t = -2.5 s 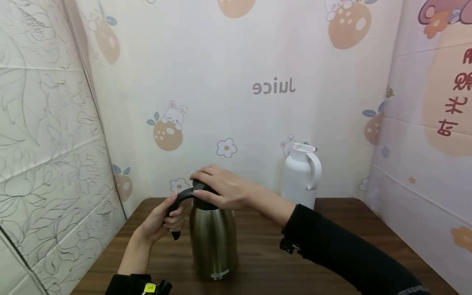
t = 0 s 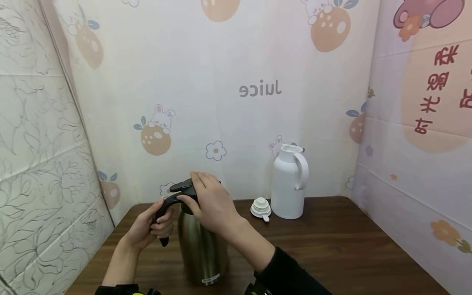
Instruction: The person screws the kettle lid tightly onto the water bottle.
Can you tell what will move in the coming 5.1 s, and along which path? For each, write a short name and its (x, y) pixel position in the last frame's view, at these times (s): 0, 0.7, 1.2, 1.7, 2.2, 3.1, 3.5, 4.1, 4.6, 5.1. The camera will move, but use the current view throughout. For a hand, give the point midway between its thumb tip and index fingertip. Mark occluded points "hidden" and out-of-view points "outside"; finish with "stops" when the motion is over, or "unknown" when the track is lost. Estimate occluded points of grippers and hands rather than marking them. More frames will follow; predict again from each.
stainless steel thermos jug: (202, 241) (202, 240) (201, 240) (205, 227) (206, 223) (207, 221) (203, 216) (199, 209) (195, 201) (192, 195)
black thermos lid: (186, 185) (191, 184) (190, 184) (196, 177) (196, 174) (197, 173) (194, 169) (190, 165) (186, 160) (184, 156)
left hand: (166, 212) (167, 212) (168, 214) (181, 220) (196, 220) (208, 217) (205, 210) (197, 200) (189, 193) (187, 187)
right hand: (191, 185) (202, 200) (201, 207) (213, 197) (222, 196) (222, 204) (226, 208) (259, 214) (273, 214) (270, 212)

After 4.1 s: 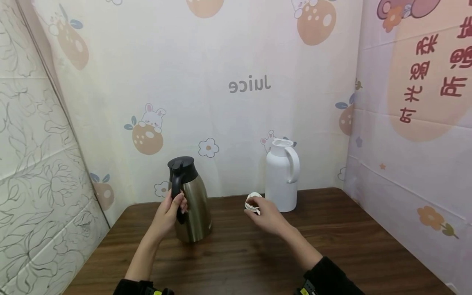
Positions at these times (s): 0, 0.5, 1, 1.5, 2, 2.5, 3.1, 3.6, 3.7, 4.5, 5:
stainless steel thermos jug: (191, 206) (187, 199) (184, 193) (183, 188) (182, 186) (182, 185) (181, 178) stops
black thermos lid: (181, 163) (177, 158) (176, 154) (175, 151) (175, 149) stops
left hand: (189, 197) (181, 191) (179, 185) (177, 179) (176, 176) (177, 175) (172, 161) (210, 179) (216, 184) (225, 191) (227, 193)
right hand: (252, 209) (266, 208) (263, 206) (261, 208) (261, 209) (262, 207) (259, 201) (263, 202) (263, 202) (256, 193) (251, 192)

